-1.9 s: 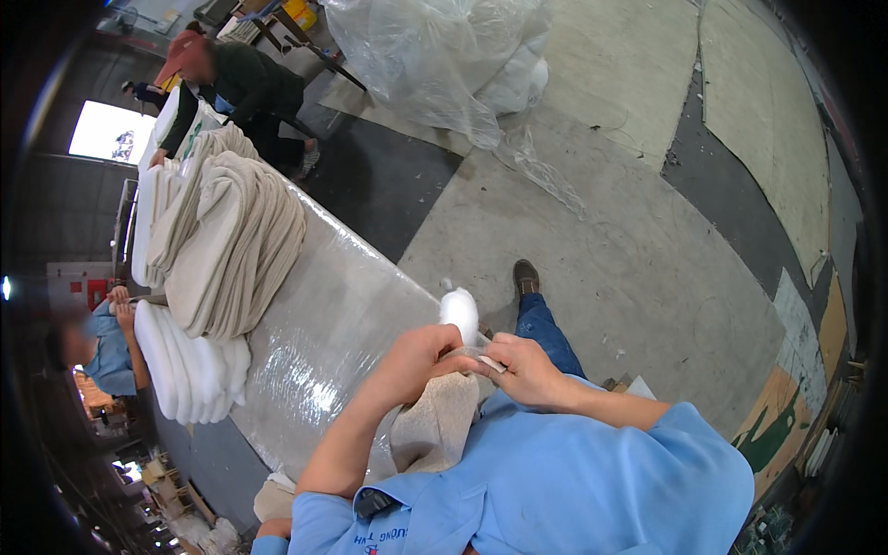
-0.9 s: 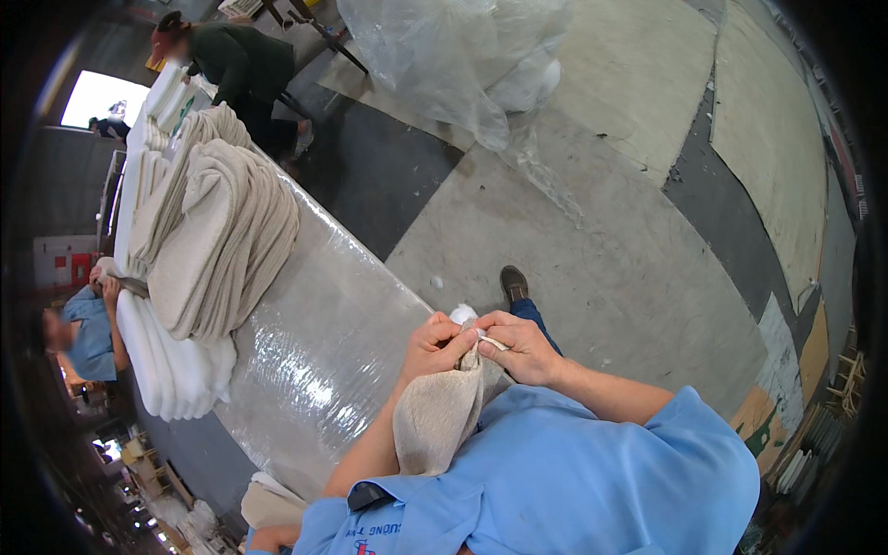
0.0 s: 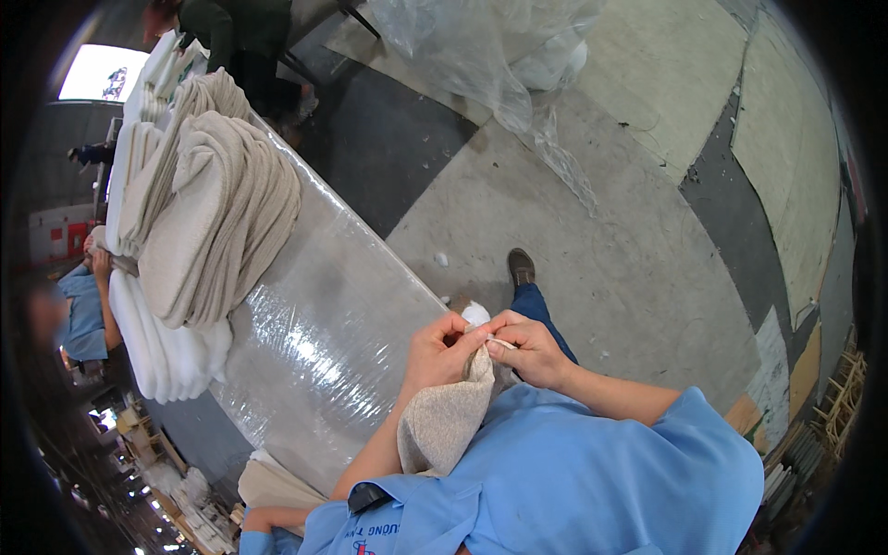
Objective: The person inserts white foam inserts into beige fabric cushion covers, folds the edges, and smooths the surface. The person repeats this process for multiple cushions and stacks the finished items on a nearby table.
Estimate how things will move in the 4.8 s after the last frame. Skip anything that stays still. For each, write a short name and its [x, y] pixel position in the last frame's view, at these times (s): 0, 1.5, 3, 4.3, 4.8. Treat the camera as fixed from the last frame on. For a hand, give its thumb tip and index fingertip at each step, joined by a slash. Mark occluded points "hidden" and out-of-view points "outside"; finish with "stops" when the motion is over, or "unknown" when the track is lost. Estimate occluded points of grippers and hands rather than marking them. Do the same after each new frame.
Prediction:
beige cushion cover with white foam padding: [447, 407] [449, 383] [472, 409] [460, 404] [383, 427]
left hand: [483, 330]/[478, 339] [480, 303]/[471, 317] [426, 416]/[429, 423] [461, 450]/[465, 441] [402, 419]/[399, 398]
right hand: [488, 349]/[483, 351] [487, 321]/[473, 329] [518, 326]/[505, 326] [448, 380]/[414, 347] [407, 425]/[352, 412]

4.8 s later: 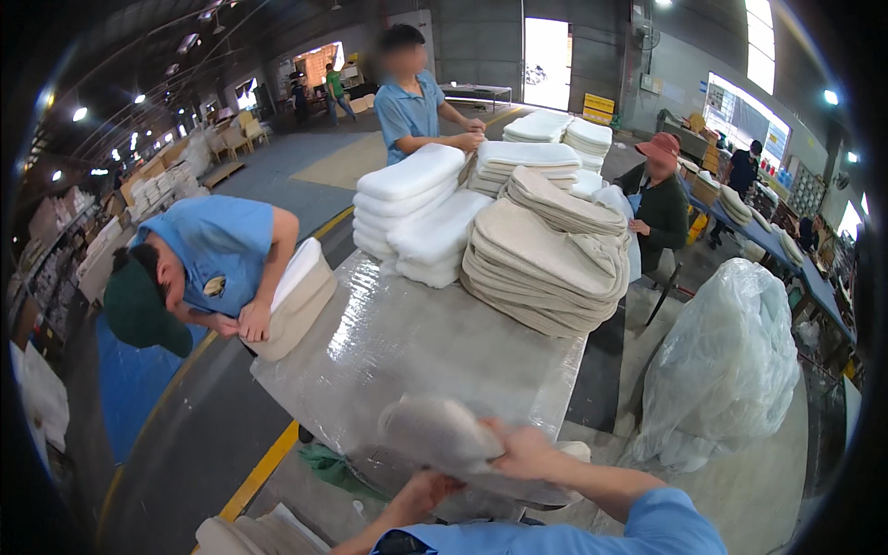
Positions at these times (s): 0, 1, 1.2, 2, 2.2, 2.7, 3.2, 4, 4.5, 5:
beige cushion cover with white foam padding: [451, 447] [516, 492] [519, 497] [505, 479] [503, 478] [509, 509] [534, 509] [538, 506] [529, 507] [528, 509]
left hand: [453, 460]/[461, 452] [474, 466]/[469, 463] [442, 485]/[437, 479] [418, 467]/[414, 473] [417, 467]/[415, 476] [448, 475]/[437, 478] [539, 485]/[531, 491] [553, 468]/[548, 469] [559, 462]/[553, 463] [557, 472]/[550, 476]
right hand: [494, 466]/[482, 422] [514, 505]/[533, 501] [519, 510]/[533, 505] [583, 437]/[577, 438] [580, 444]/[576, 444] [599, 490]/[590, 481] [608, 491]/[597, 483] [578, 479]/[566, 479] [565, 479]/[563, 482] [564, 475]/[565, 476]

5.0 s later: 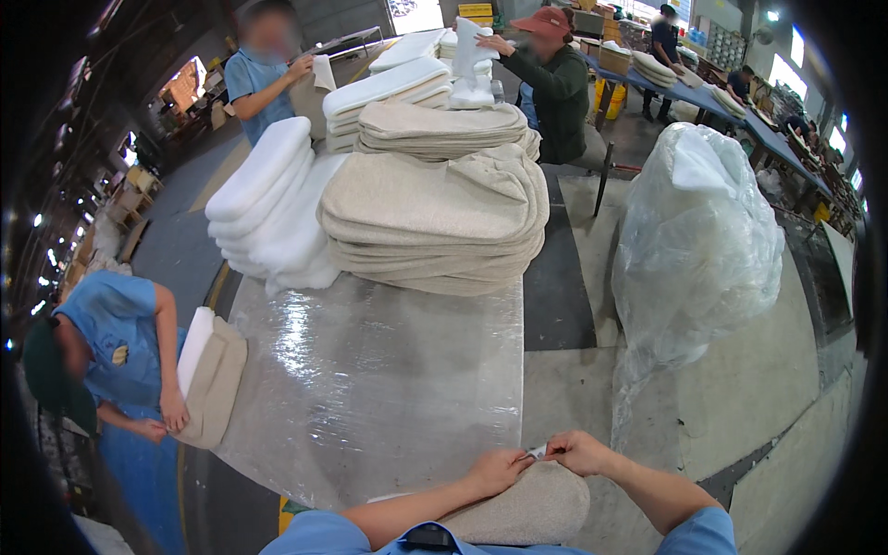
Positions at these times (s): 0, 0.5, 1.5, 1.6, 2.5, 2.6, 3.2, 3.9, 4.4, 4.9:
beige cushion cover with white foam padding: [513, 509] [512, 505] [456, 482] [472, 490] [467, 498] [468, 486] [455, 503] [437, 508] [440, 511] [439, 521]
left hand: [532, 460]/[529, 461] [534, 454]/[526, 459] [465, 463]/[466, 464] [471, 458]/[468, 462] [421, 473]/[415, 476] [423, 469]/[417, 471] [420, 458]/[413, 459] [440, 523]/[427, 511] [419, 509]/[417, 508] [426, 523]/[421, 517]
right hand: [543, 461]/[545, 459] [547, 460]/[549, 459] [532, 457]/[517, 452] [543, 458]/[526, 455] [538, 454]/[525, 452] [542, 451]/[529, 449] [515, 480]/[501, 430] [400, 501]/[394, 497] [391, 529]/[375, 529] [393, 523]/[395, 521]

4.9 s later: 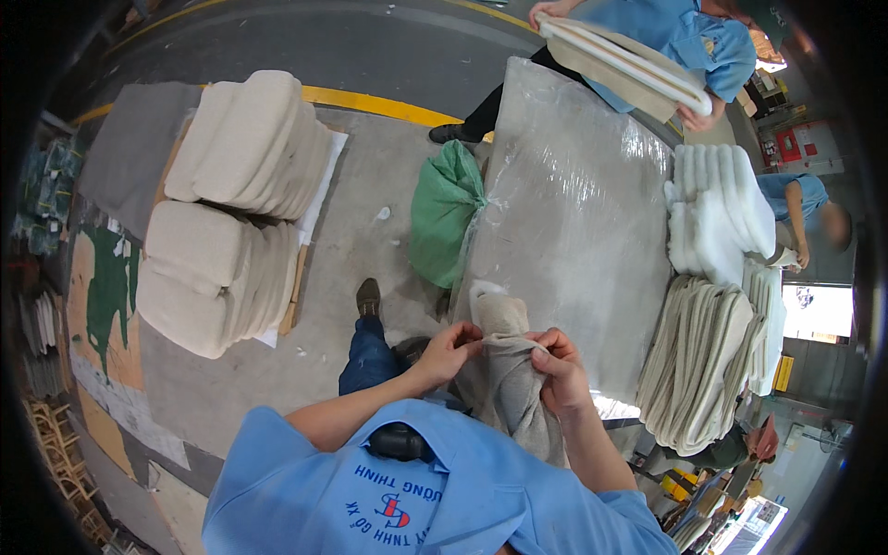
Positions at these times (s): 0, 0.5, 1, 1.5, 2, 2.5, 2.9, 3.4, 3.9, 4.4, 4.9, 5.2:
beige cushion cover with white foam padding: [516, 382] [509, 367] [509, 361] [488, 364] [498, 362] [491, 375] [464, 404] [460, 401] [474, 408] [501, 424] [499, 438] [497, 438]
left hand: [483, 346]/[485, 338] [479, 294]/[483, 302] [483, 292]/[472, 300] [447, 295]/[444, 307] [458, 294]/[450, 306] [438, 297]/[446, 304] [465, 336]/[451, 326] [478, 322]/[461, 316] [469, 326]/[458, 316] [534, 402]/[523, 401] [540, 418]/[536, 414] [544, 420]/[542, 418]
right hand: [539, 348]/[539, 350] [512, 302]/[508, 303] [497, 292]/[496, 303] [465, 291]/[469, 299] [468, 294]/[478, 300] [487, 324]/[489, 337] [481, 340]/[480, 345] [491, 337]/[490, 339] [541, 370]/[534, 373] [564, 439]/[556, 436] [542, 460]/[549, 451] [534, 445]/[525, 447]

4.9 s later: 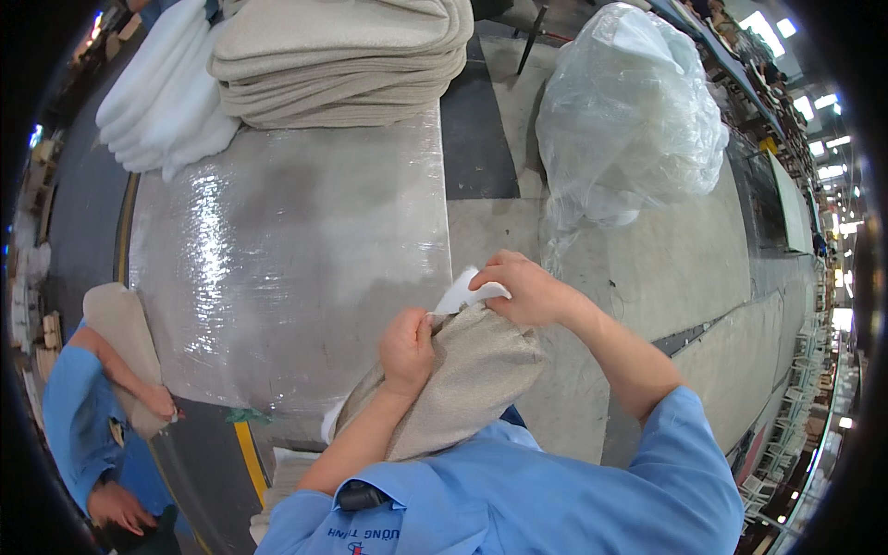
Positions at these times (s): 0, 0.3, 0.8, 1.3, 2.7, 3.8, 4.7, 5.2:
beige cushion cover with white foam padding: [455, 377] [458, 373] [442, 372] [442, 365] [412, 345] [445, 356] [456, 341] [452, 349]
left hand: [429, 317]/[427, 317] [431, 310]/[430, 308] [425, 322]/[418, 321] [396, 341]/[397, 355] [429, 269]/[440, 268] [448, 286]/[444, 299] [444, 271]/[438, 284] [446, 278]/[441, 291]
right hand: [486, 300]/[475, 285] [467, 312]/[476, 312] [472, 308]/[482, 311] [432, 276]/[445, 278] [440, 222]/[439, 233] [481, 294]/[454, 304] [494, 293]/[473, 299] [474, 299]/[461, 307]

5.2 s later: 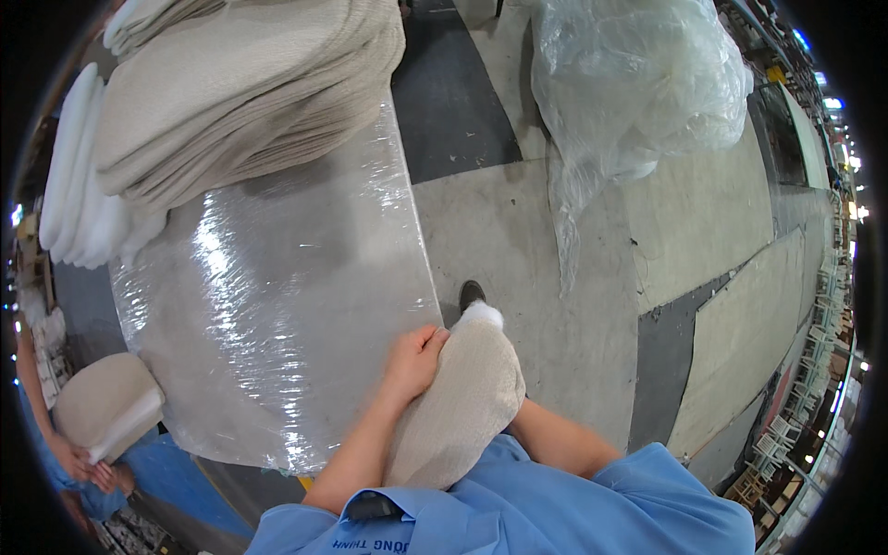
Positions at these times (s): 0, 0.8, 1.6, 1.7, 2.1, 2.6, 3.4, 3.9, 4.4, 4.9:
beige cushion cover with white foam padding: [461, 400] [404, 396] [474, 395] [472, 404] [482, 446] [479, 460] [479, 460] [477, 464] [471, 449] [480, 446]
left hand: [442, 330]/[440, 339] [405, 332]/[413, 347] [440, 323]/[437, 332] [440, 336]/[437, 344] [475, 378]/[468, 382] [473, 391]/[468, 393] [460, 410]/[468, 401] [458, 412]/[467, 401] [484, 376]/[478, 375] [510, 373]/[498, 377]
right hand: [481, 329]/[467, 341] [461, 373]/[458, 381] [462, 340]/[460, 337] [460, 354]/[458, 349] [527, 366]/[523, 362] [495, 398]/[496, 393] [502, 408]/[485, 392] [494, 407]/[495, 397] [491, 379]/[505, 376] [516, 374]/[525, 375]

